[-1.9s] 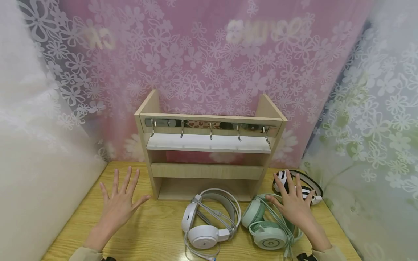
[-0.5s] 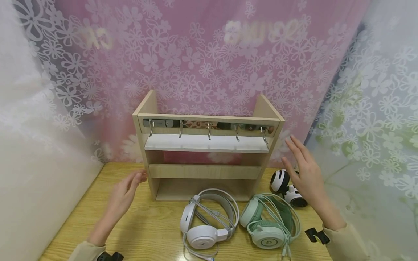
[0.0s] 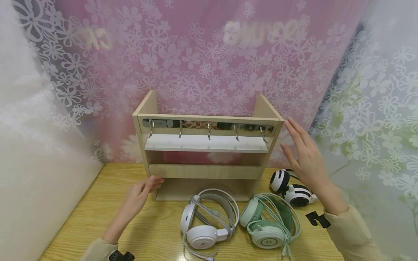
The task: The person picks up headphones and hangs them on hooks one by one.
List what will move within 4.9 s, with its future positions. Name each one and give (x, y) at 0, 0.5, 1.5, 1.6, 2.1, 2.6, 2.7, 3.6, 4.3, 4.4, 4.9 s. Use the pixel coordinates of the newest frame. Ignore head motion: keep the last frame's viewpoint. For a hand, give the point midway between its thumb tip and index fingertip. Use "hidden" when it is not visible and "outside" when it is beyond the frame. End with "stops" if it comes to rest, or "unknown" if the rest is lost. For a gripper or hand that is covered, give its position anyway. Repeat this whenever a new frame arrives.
left hand: (164, 177) (176, 183) (197, 188) (199, 188) (202, 193) (205, 194) (206, 194) (210, 197) (201, 191) (200, 190) (197, 190)
right hand: (287, 133) (275, 128) (272, 127) (272, 127) unknown

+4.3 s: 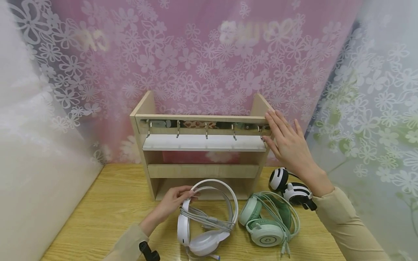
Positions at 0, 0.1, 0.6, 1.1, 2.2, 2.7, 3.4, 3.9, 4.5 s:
white headphones with gray cable: (207, 219) (206, 218) (205, 217) (204, 211) (190, 199) (177, 191) (163, 188) (158, 188) (152, 189)
left hand: (200, 190) (199, 189) (196, 189) (192, 184) (175, 176) (159, 170) (143, 169) (138, 169) (132, 171)

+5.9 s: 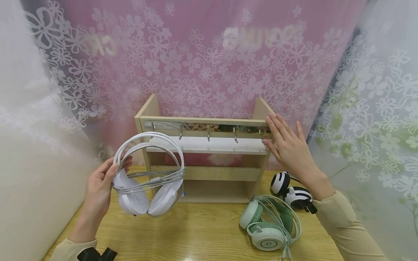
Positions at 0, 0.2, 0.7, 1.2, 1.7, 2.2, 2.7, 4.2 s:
white headphones with gray cable: (149, 178) (150, 177) (153, 175) (154, 172) stops
left hand: (128, 159) (129, 160) (133, 161) (133, 160) (132, 160) (129, 161) (118, 157) (150, 121)

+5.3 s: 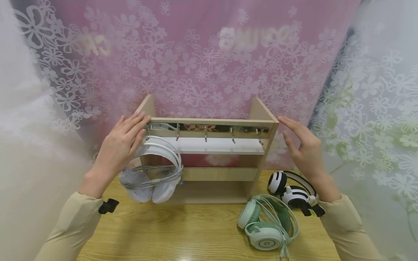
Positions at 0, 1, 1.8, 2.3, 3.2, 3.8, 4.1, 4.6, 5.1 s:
right hand: (286, 124) (297, 148) (296, 168) (297, 183) (304, 201) (301, 211) (300, 215) (298, 216) (299, 212)

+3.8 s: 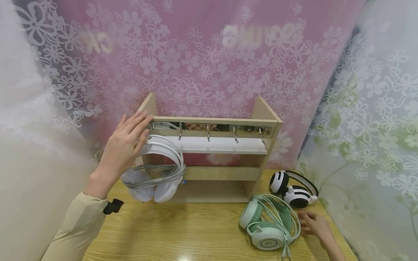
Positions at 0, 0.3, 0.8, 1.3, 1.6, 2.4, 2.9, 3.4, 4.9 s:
mint green headphones: (270, 223) (270, 223) (269, 222) (268, 221) (268, 221) (267, 220) (267, 220) (266, 220) (260, 217)
right hand: (303, 211) (302, 215) (300, 216) (301, 212) (302, 215) (298, 214) (298, 213) (298, 209) (285, 192)

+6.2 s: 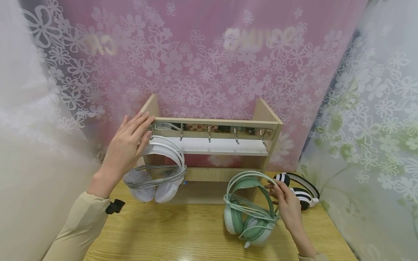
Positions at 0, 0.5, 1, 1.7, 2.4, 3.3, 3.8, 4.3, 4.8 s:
mint green headphones: (251, 210) (246, 206) (242, 203) (235, 196) (226, 188) (221, 181) (217, 179) (216, 178) (212, 176)
right hand: (275, 183) (270, 178) (266, 174) (259, 166) (251, 157) (245, 148) (241, 148) (240, 147) (235, 148)

